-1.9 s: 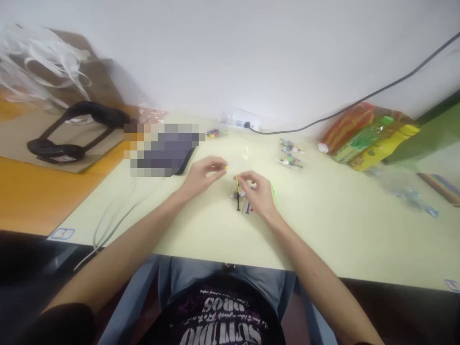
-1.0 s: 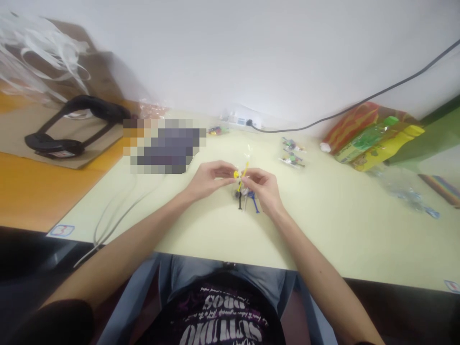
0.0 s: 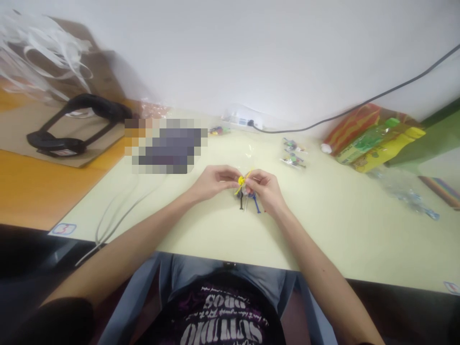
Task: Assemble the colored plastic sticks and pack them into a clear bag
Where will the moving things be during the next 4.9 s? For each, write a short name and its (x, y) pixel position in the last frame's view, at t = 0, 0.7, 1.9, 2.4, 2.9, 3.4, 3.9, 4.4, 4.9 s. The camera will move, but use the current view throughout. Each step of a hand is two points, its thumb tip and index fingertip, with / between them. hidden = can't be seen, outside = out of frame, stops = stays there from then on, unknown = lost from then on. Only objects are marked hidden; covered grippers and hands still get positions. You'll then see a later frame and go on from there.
yellow plastic stick: (242, 184) (242, 184) (244, 186) (244, 186) (246, 185) (242, 185) (229, 190) (228, 190) (227, 194)
yellow round plastic base: (241, 179) (241, 181) (242, 184) (243, 185) (242, 184) (238, 178) (229, 185) (228, 184) hidden
black round plastic base: (239, 194) (239, 194) (239, 194) (239, 194) (239, 194) (239, 194) (239, 194) (239, 192) (243, 182)
left hand: (241, 187)/(241, 178) (240, 187)/(241, 180) (240, 188)/(242, 181) (241, 189)/(243, 181) (241, 190)/(241, 180) (237, 184)/(237, 176) (227, 188)/(230, 184) (225, 188)/(230, 182) (241, 187)/(244, 184)
right hand: (244, 180)/(246, 181) (243, 182)/(246, 183) (242, 185)/(246, 186) (242, 185)/(248, 186) (244, 183)/(253, 179) (247, 179)/(252, 177) (238, 202)/(236, 196) (238, 196)/(236, 193) (244, 185)/(245, 183)

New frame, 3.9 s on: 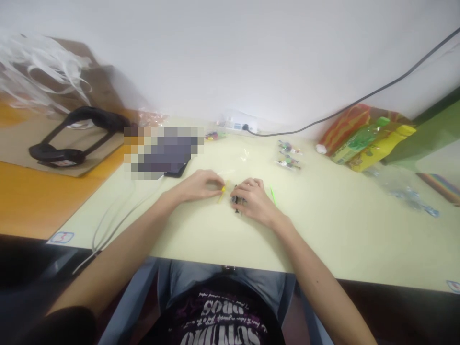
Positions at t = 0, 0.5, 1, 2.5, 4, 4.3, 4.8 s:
black plastic stick: (236, 202) (236, 202) (236, 202) (236, 202) (238, 188) stops
black round plastic base: (234, 198) (234, 196) (236, 186) (227, 173) (234, 182) (235, 185) (235, 187)
left hand: (222, 192)/(225, 188) (220, 192)/(225, 186) (234, 191)/(238, 187) (224, 176)/(223, 177) (234, 189)/(234, 180) (233, 190)/(234, 182) (233, 193)/(235, 185)
right hand: (233, 206)/(231, 200) (232, 200)/(230, 197) (237, 189)/(239, 187) (239, 197)/(237, 198) (236, 190)/(240, 189) stops

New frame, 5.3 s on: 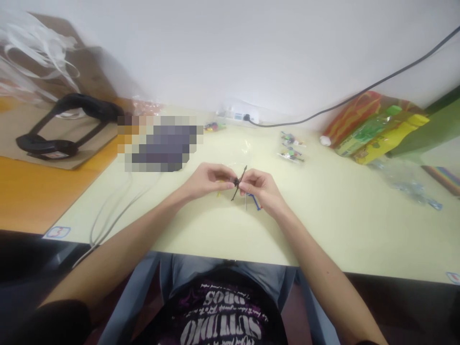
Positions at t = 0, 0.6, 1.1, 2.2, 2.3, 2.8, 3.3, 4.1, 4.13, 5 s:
black plastic stick: (239, 182) (240, 184) (236, 177) (224, 192) stops
black round plastic base: (236, 181) (238, 183) (235, 176) (225, 186) stops
white plastic stick: (245, 203) (245, 203) (245, 203) (245, 203) (245, 203) (245, 203) (245, 201) (244, 191) (245, 189) (239, 189)
white round plastic base: hidden hidden hidden (238, 185) (238, 185) (234, 181) (234, 178) (232, 169) stops
left hand: (234, 188)/(236, 179) (235, 190)/(237, 182) (234, 183)/(234, 174) (232, 190)/(235, 179) (235, 191)/(239, 176) (236, 186)/(237, 181) (235, 183)/(236, 178) (232, 176)/(232, 167) stops
right hand: (237, 185)/(243, 185) (238, 186)/(245, 186) (239, 180)/(247, 181) (244, 183)/(243, 184) (243, 182)/(243, 183) (252, 173)/(252, 172) (246, 184)/(243, 183) (241, 177)/(240, 176) (242, 176)/(242, 174) (247, 177)/(248, 177)

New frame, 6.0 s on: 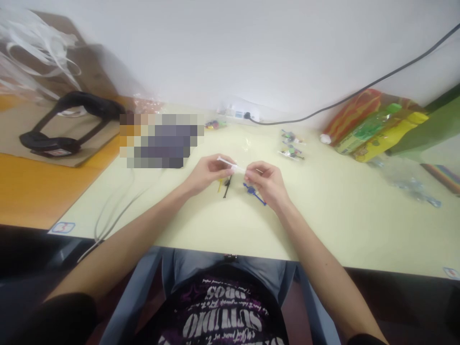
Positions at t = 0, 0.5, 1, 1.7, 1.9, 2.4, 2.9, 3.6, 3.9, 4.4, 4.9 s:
white plastic stick: (239, 168) (238, 173) (237, 175) (236, 176) (235, 178) (235, 187) (239, 186) (237, 187) stops
white round plastic base: (235, 168) (236, 172) (236, 175) (236, 175) (235, 177) (236, 183) stops
blue round plastic base: (251, 190) (251, 190) (251, 190) (251, 190) (251, 190) (251, 190) (251, 190) (248, 189) (243, 186) (239, 172) (238, 172)
left hand: (234, 174)/(234, 166) (235, 176)/(236, 169) (237, 181)/(238, 175) (235, 182)/(236, 174) (235, 183)/(236, 176) (236, 187)/(237, 183) (240, 186)/(245, 182) (241, 192)/(245, 179) (247, 194)/(250, 184) (237, 177)/(239, 170) (236, 176)/(244, 171)
right hand: (245, 173)/(249, 171) (239, 180)/(242, 175) (237, 178)/(241, 178) (240, 179)/(241, 180) (238, 180)/(240, 182) (236, 182)/(243, 186) (261, 173)/(263, 173) (249, 188)/(252, 191) (247, 183)/(251, 188) (250, 192)/(257, 195) (250, 197)/(258, 196)

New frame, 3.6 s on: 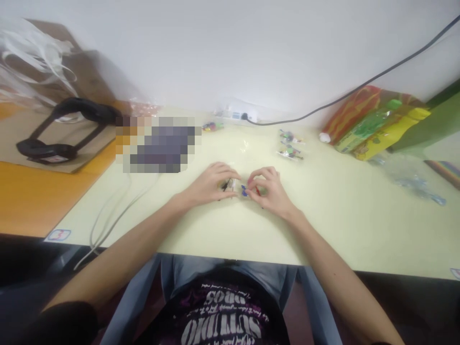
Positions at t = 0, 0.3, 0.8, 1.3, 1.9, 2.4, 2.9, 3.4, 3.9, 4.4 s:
blue plastic stick: (251, 200) (251, 200) (251, 200) (246, 192) (252, 185) (261, 177) (247, 173) (249, 175) (249, 178) (245, 171)
blue round plastic base: (244, 192) (239, 189) (234, 175) (234, 175) (231, 174) (250, 167) (245, 174) (247, 175) (247, 178) (243, 173)
left hand: (238, 195)/(242, 182) (244, 197)/(246, 187) (234, 180)/(235, 173) (232, 179)/(240, 174) (234, 181)/(232, 173) (251, 175)/(249, 167) (246, 181)/(246, 172) (247, 183)/(247, 173) (249, 183)/(249, 175) (246, 179)/(245, 170)
right hand: (246, 191)/(249, 194) (243, 186)/(248, 191) (248, 195)/(255, 198) (247, 199)/(256, 199) (252, 184)/(254, 187) (259, 180)/(262, 176) (249, 176)/(251, 176) (251, 176)/(253, 177) (248, 178)/(253, 181) (253, 171)/(259, 176)

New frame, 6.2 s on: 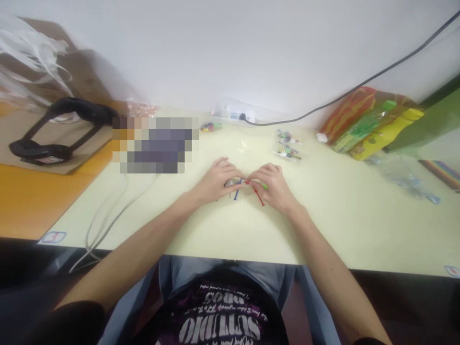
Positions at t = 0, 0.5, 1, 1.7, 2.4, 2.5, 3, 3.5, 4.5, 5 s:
red plastic stick: (259, 196) (259, 196) (257, 196) (268, 170) (255, 176) (255, 177) (253, 177) (253, 177) (248, 193) (248, 193)
red round plastic base: (246, 181) (243, 173) (243, 173) (243, 169) (247, 175) (248, 175) (249, 177) (251, 179) (246, 186) hidden
left hand: (243, 187)/(245, 181) (242, 177)/(241, 178) (241, 178)/(240, 178) (241, 175)/(247, 169) (248, 181)/(250, 172) (249, 181)/(249, 172) (247, 183)/(248, 176) (252, 184)/(253, 177) (246, 190)/(256, 184) (251, 190)/(259, 187)
right hand: (250, 182)/(246, 183) (253, 186)/(261, 189) (253, 188)/(256, 194) (266, 163)/(265, 172) (252, 178)/(252, 178) (251, 180)/(252, 179) (251, 179)/(254, 181) (253, 179)/(259, 178) (261, 189)/(260, 185) (254, 193)/(254, 175)

